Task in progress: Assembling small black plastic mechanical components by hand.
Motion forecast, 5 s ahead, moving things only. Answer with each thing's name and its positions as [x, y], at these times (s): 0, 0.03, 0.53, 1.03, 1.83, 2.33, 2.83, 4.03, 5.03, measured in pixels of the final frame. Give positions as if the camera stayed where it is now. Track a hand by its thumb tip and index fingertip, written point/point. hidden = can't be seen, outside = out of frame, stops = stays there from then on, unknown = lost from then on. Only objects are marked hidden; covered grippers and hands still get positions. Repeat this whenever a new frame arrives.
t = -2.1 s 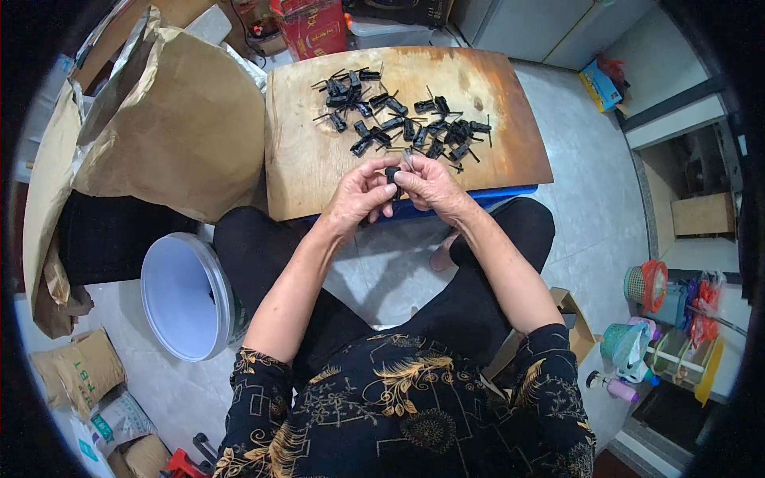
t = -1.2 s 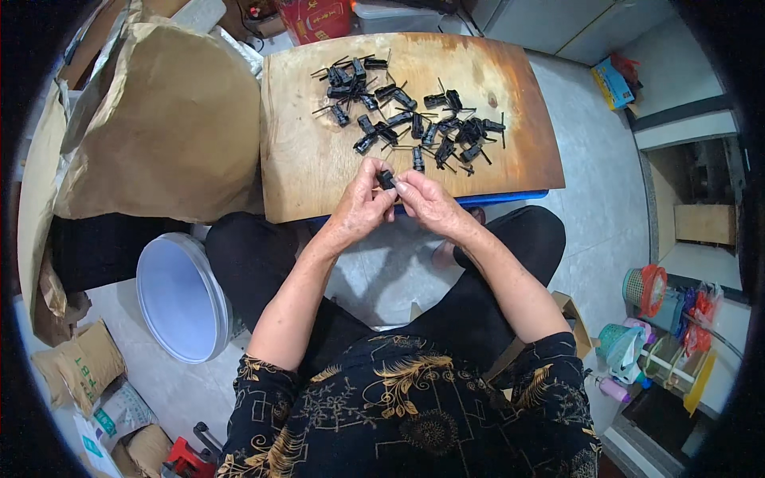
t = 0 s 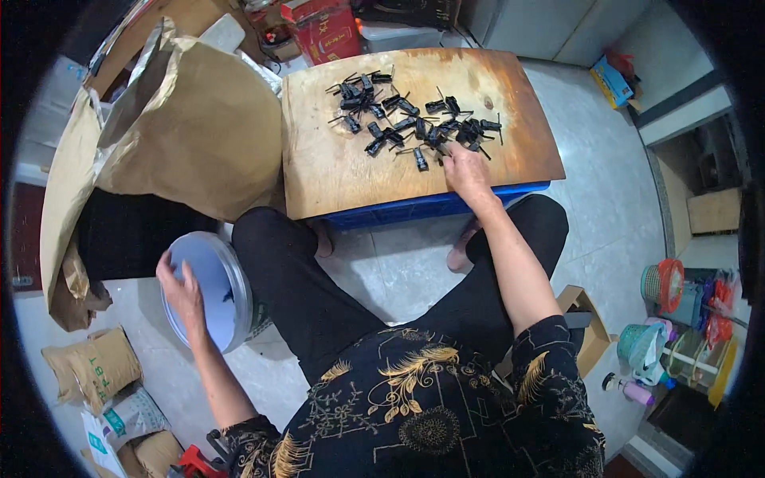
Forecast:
black plastic component: [445, 149] [445, 148] [379, 162] [370, 169] [382, 181] [366, 157] [395, 190] [392, 167] [383, 161]
small metal trimming blade: hidden hidden hidden hidden hidden [396, 162] [412, 176] [394, 174] [388, 167]
left hand: [184, 265]/[172, 255] [189, 254]/[176, 242] [385, 168]/[385, 148] [388, 176]/[380, 162] [394, 192]/[384, 179] [372, 161]/[369, 146] [394, 184]/[408, 168] [391, 180]/[393, 159] [382, 173]/[383, 150]
right hand: [450, 161]/[452, 154] [447, 157]/[450, 150] [402, 183]/[395, 177] [400, 178]/[399, 178] [393, 184]/[396, 194] [395, 166]/[392, 166] [403, 182]/[392, 179] [401, 173]/[388, 172] [391, 167]/[388, 163]

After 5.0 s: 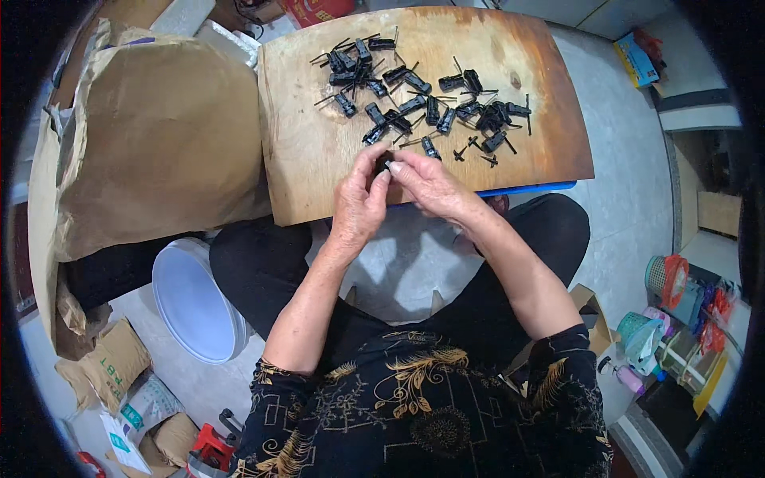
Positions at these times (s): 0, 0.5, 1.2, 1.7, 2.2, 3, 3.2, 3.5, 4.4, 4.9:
black plastic component: [384, 163] [374, 194] [375, 248] hidden hidden hidden [360, 209] [368, 217] hidden hidden
black plastic component: [430, 148] [435, 145] [407, 226] [399, 196] [396, 189] [378, 164] [372, 170] [382, 184] [402, 185] [400, 173]
small metal trimming blade: [390, 165] hidden hidden hidden [404, 190] [408, 171] [408, 166] [428, 169] [412, 174] [404, 176]
left hand: [381, 172]/[383, 144] [369, 165]/[374, 167] [396, 214]/[420, 212] [411, 211]/[407, 182] [412, 200]/[403, 180] [395, 171]/[384, 150] [374, 172]/[372, 147] [384, 182]/[387, 156] [404, 198]/[406, 169] [399, 185]/[397, 157]
right hand: [393, 167]/[389, 159] [438, 160]/[449, 146] [430, 213]/[404, 197] [423, 191]/[419, 183] [410, 195]/[406, 197] [404, 164]/[401, 165] [410, 172]/[403, 171] [415, 180]/[409, 176] [412, 176]/[403, 177] [411, 178]/[396, 171]

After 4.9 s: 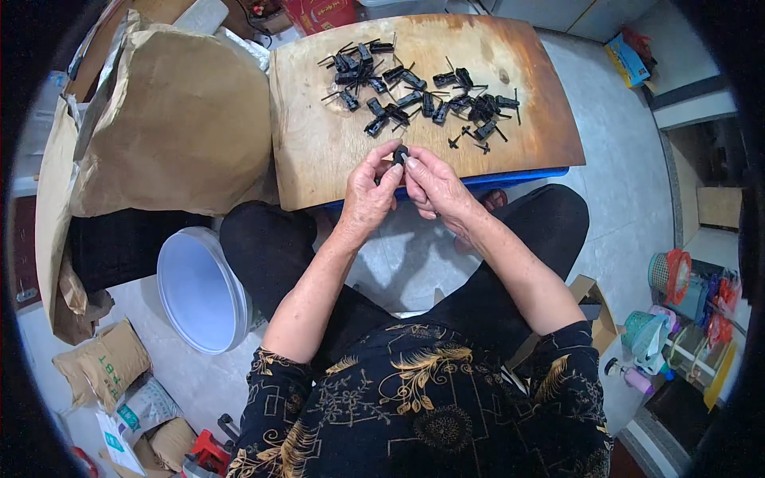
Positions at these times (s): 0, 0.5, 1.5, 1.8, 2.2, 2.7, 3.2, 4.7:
black plastic component: [400, 155] [399, 152] [358, 152] [167, 248] hidden hidden hidden hidden
black plastic component: hidden hidden hidden hidden [471, 117] [420, 105] [395, 109] [376, 119]
small metal trimming blade: [404, 159] [403, 157] hidden hidden hidden [430, 95] [408, 101] [384, 120]
left hand: [400, 166]/[398, 143] [400, 164]/[399, 143] [351, 164]/[353, 141] [174, 256]/[165, 238] [193, 242]/[183, 221] [416, 147]/[397, 97] [401, 122]/[396, 108] [377, 131]/[372, 109]
right hand: [411, 159]/[398, 156] [409, 157]/[396, 153] [410, 144]/[410, 130] [496, 142]/[487, 127] [478, 125]/[478, 118] [423, 102]/[428, 106] [404, 108]/[399, 114] [387, 121]/[379, 117]

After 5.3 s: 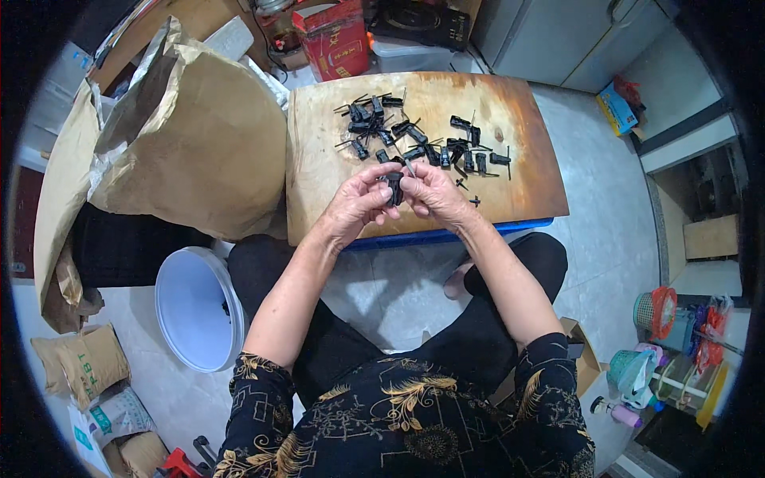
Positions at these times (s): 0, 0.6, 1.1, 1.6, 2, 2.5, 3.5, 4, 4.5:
black plastic component: [393, 188] [388, 179] [387, 182] [381, 175] [374, 193] [378, 214] [386, 225] hidden hidden
black plastic component: [457, 154] [457, 154] [457, 154] [457, 154] [457, 151] [428, 157] [407, 187] [390, 177] [392, 179]
small metal trimming blade: [410, 171] [398, 178] [395, 182] [390, 175] hidden hidden [417, 166] [400, 176] [399, 177]
left hand: [392, 190]/[399, 169] [399, 189]/[396, 173] [396, 192]/[392, 178] [390, 181]/[384, 169] [374, 163]/[378, 175] [388, 187]/[391, 184] [415, 198]/[412, 166] [403, 187]/[395, 171] [396, 189]/[391, 170]
right hand: [402, 178]/[399, 180] [403, 178]/[397, 191] [398, 187]/[395, 195] [394, 175]/[393, 180] [451, 148]/[465, 149] [435, 141]/[437, 157] [414, 175]/[404, 180] [405, 182]/[403, 189] [400, 181]/[400, 186]

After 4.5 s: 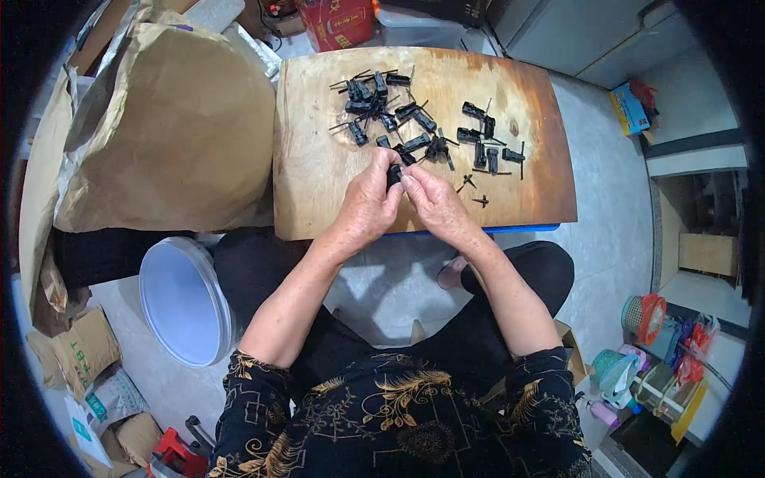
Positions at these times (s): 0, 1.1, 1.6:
black plastic component: [394, 176] [396, 191] [408, 185]
small metal trimming blade: [403, 172] [420, 169] hidden
left hand: [398, 185]/[394, 163] [393, 181]/[403, 165] [409, 194]/[415, 171]

